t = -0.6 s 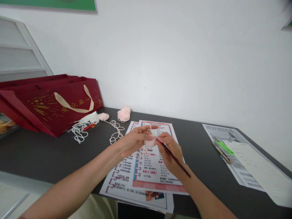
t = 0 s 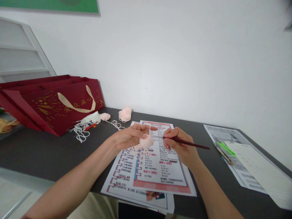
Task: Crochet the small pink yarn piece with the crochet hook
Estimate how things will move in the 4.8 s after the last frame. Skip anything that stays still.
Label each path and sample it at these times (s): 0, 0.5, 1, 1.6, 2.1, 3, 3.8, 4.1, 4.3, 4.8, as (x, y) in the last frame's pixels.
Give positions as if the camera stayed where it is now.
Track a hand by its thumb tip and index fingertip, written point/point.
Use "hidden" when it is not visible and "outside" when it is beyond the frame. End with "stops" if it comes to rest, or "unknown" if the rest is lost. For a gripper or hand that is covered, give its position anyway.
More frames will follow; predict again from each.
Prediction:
dark red crochet hook: (182, 142) (181, 137) (183, 146) (167, 156) (172, 155) (184, 143) (175, 149) (181, 139) (182, 141) (180, 136)
small pink crochet piece: (146, 142) (147, 140) (148, 137) (149, 137) (149, 136) (147, 135) (150, 141) (147, 140) stops
left hand: (148, 138)/(156, 129) (152, 138)/(157, 128) (155, 135)/(156, 126) (155, 135)/(157, 129) (155, 134)/(154, 120) (154, 134)/(156, 121) (154, 137)/(158, 126) (150, 137)/(157, 123) (149, 140)/(157, 127) (152, 141)/(159, 128)
right hand: (165, 140)/(167, 139) (168, 135)/(172, 138) (165, 138)/(166, 143) (157, 144)/(156, 147) (159, 142)/(157, 143) (166, 135)/(169, 140) (159, 141)/(160, 141) (165, 137)/(167, 137) (165, 140)/(167, 140) (168, 135)/(172, 139)

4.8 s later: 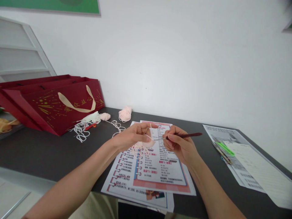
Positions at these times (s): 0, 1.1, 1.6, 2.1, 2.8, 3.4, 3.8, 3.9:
dark red crochet hook: (180, 136) (169, 157) (164, 160) (181, 148) (175, 150) (182, 140) (180, 137) (181, 137)
small pink crochet piece: (148, 142) (150, 138) (150, 139) (147, 133) (151, 139) (146, 142) (147, 140) (148, 139)
left hand: (152, 141)/(160, 128) (158, 136)/(158, 125) (159, 136)/(158, 125) (153, 132)/(153, 119) (154, 135)/(157, 126) (149, 138)/(157, 130) (152, 138)/(157, 129) (153, 137)/(157, 127)
right hand: (169, 135)/(172, 139) (157, 143)/(156, 145) (157, 145)/(153, 145) (165, 137)/(166, 142) (160, 141)/(161, 141) (167, 139)/(168, 139) (168, 135)/(171, 138) (167, 135)/(171, 138)

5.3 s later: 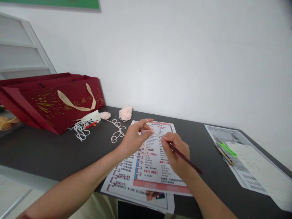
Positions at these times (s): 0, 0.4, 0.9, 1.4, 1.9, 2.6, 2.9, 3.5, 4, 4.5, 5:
dark red crochet hook: (180, 155) (174, 153) (180, 144) (184, 141) (184, 139) (166, 158) (163, 161) (179, 136) (174, 153) (183, 141) (184, 137)
small pink crochet piece: (146, 133) (152, 138) (149, 136) (147, 143) (149, 138) (151, 138) (150, 139) (150, 135) (152, 139) (148, 138) (148, 142)
left hand: (152, 131)/(154, 120) (159, 135)/(159, 124) (152, 133)/(157, 123) (149, 139)/(157, 131) (156, 137)/(158, 127) (159, 136)/(160, 130) (159, 134)/(159, 126) (157, 134)/(159, 123) (157, 135)/(159, 127) (150, 135)/(156, 127) (152, 139)/(158, 132)
right hand: (163, 140)/(164, 144) (160, 140)/(160, 142) (164, 137)/(165, 139) (167, 140)/(169, 139) (168, 135)/(171, 138) (158, 145)/(155, 147) (158, 144)/(153, 145) (166, 131)/(170, 138) (160, 143)/(160, 143) (166, 138)/(169, 139) (170, 134)/(175, 138)

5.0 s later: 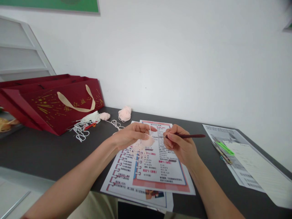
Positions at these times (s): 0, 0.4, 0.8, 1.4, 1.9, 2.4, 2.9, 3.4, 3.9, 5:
dark red crochet hook: (181, 136) (182, 141) (178, 153) (163, 160) (181, 142) (174, 145) (176, 143) (181, 140) (182, 144) (181, 148)
small pink crochet piece: (147, 141) (148, 137) (147, 134) (149, 139) (147, 134) (151, 138) (150, 137) (147, 140) (143, 143) (147, 136)
left hand: (151, 138)/(156, 131) (155, 135)/(156, 127) (153, 133)/(154, 132) (158, 135)/(158, 127) (154, 133)/(156, 128) (156, 135)/(157, 123) (152, 133)/(156, 123) (148, 136)/(156, 127) (144, 138)/(155, 131) (154, 134)/(156, 131)
right hand: (168, 134)/(172, 137) (165, 135)/(168, 140) (161, 141)/(162, 145) (157, 144)/(152, 145) (165, 134)/(167, 141) (160, 138)/(160, 140) (162, 137)/(163, 138) (165, 137)/(168, 138) (164, 143)/(167, 142) (162, 139)/(165, 143)

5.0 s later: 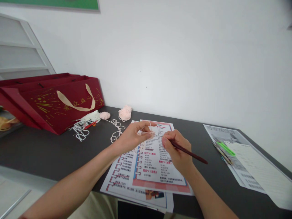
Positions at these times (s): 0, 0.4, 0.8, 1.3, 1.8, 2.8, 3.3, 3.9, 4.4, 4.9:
dark red crochet hook: (182, 148) (167, 157) (166, 158) (181, 138) (163, 161) (183, 140) (183, 143) (168, 157) (180, 150) (178, 136)
small pink crochet piece: (148, 136) (150, 137) (149, 137) (147, 134) (150, 141) (145, 144) (148, 137) (150, 137) (147, 133) (149, 136)
left hand: (154, 134)/(156, 131) (158, 137)/(159, 129) (158, 134)/(157, 126) (154, 133)/(155, 127) (158, 136)/(160, 127) (148, 140)/(157, 134) (155, 135)/(157, 128) (158, 137)/(160, 130) (155, 133)/(155, 130) (156, 135)/(158, 124)
right hand: (163, 139)/(166, 144) (157, 144)/(154, 147) (157, 144)/(154, 146) (165, 132)/(169, 138) (157, 146)/(153, 145) (168, 140)/(171, 140) (165, 137)/(167, 142) (157, 145)/(154, 148) (161, 137)/(162, 141) (164, 133)/(167, 138)

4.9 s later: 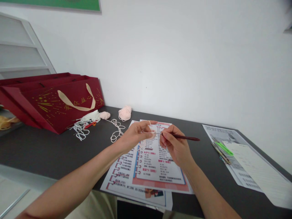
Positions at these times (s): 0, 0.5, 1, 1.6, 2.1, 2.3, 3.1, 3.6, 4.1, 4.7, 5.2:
dark red crochet hook: (177, 136) (174, 148) (181, 139) (181, 137) (182, 143) (180, 145) (165, 157) (182, 140) (163, 158) (180, 139) (183, 141)
small pink crochet piece: (149, 135) (151, 138) (147, 140) (145, 142) (147, 136) (146, 135) (149, 136) (145, 134) (150, 139) (147, 139) (144, 143)
left hand: (156, 135)/(158, 124) (155, 135)/(158, 127) (148, 135)/(156, 129) (148, 139)/(156, 133) (154, 135)/(156, 128) (153, 134)/(156, 129) (156, 133)/(156, 124) (152, 133)/(155, 121) (157, 136)/(158, 124) (149, 135)/(156, 124) (146, 139)/(157, 129)
right hand: (164, 132)/(166, 137) (160, 140)/(160, 140) (165, 137)/(167, 137) (167, 136)/(171, 139) (165, 135)/(168, 141) (163, 137)/(165, 142) (157, 143)/(154, 145) (165, 133)/(167, 139) (156, 145)/(152, 145) (164, 136)/(166, 137) (167, 142)/(169, 141)

